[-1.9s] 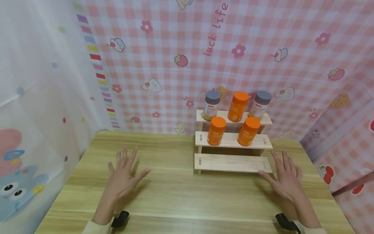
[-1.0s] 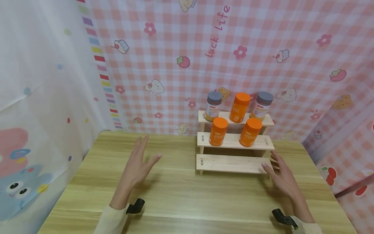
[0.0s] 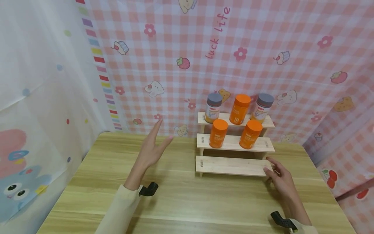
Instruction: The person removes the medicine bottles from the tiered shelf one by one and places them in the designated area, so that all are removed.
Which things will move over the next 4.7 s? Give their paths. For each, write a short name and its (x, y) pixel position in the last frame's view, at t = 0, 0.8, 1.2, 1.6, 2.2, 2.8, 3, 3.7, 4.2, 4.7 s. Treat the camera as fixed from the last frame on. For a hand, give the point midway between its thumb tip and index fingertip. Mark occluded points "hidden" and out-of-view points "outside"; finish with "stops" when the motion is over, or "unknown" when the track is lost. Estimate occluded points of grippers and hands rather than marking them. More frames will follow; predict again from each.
small white bottle with gray cap: (213, 108) (213, 108) (213, 108) (213, 108) (213, 108) (213, 108) (213, 108) (206, 109) (198, 113) (189, 121)
left hand: (167, 125) (183, 114) (188, 109) (195, 106) (210, 102) (213, 101) (213, 101) (207, 103) (199, 106) (191, 114)

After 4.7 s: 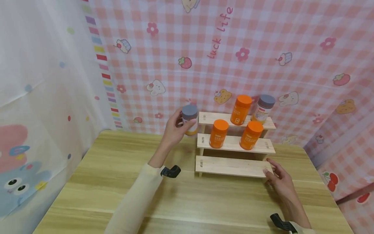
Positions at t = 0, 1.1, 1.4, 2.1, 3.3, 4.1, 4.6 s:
small white bottle with gray cap: (190, 120) (181, 135) (181, 139) (181, 144) stops
left hand: (192, 114) (184, 129) (183, 132) (183, 137) (181, 127) (191, 116) (200, 110)

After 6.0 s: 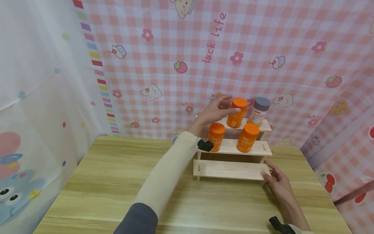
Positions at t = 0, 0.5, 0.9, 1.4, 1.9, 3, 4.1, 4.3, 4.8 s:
orange medicine bottle: (237, 113) (237, 113) (236, 113) (229, 109) (220, 106) (198, 111) (176, 124) (173, 126) (165, 132)
left hand: (233, 103) (238, 106) (238, 107) (231, 102) (222, 99) (200, 105) (178, 119) (174, 120) (167, 126)

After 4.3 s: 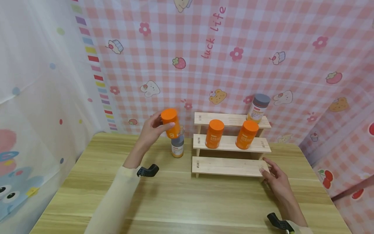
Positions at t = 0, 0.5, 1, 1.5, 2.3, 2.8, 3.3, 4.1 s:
orange medicine bottle: (171, 123) (163, 130) (160, 138) (160, 144) stops
left hand: (173, 117) (165, 123) (161, 130) (161, 137) (162, 139) (160, 131) (165, 123) (181, 112)

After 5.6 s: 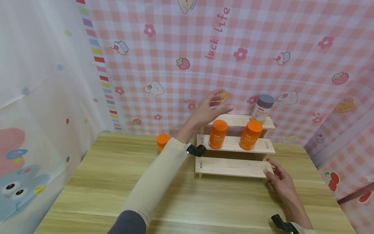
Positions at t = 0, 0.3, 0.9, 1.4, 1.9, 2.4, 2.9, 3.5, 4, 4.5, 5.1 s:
larger white bottle with gray cap: (262, 109) (262, 109) (262, 109) (262, 109) (262, 109) (263, 110) (268, 106) (262, 101) (249, 100) (235, 103) (219, 107)
left hand: (225, 99) (233, 99) (247, 95) (258, 99) (264, 105) (261, 104) (267, 101) (261, 96) (247, 94) (233, 97) (218, 102)

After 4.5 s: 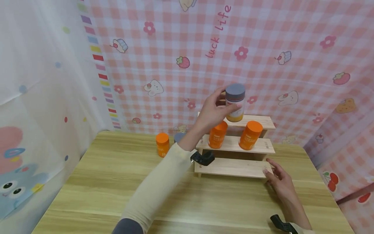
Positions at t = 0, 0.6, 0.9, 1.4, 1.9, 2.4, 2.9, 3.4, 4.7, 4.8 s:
larger white bottle with gray cap: (235, 103) (219, 107) (210, 112) (198, 122) (188, 133) (184, 144) (181, 153) (179, 159) stops
left hand: (233, 97) (219, 101) (210, 106) (197, 116) (188, 129) (184, 139) (181, 148) (179, 153) stops

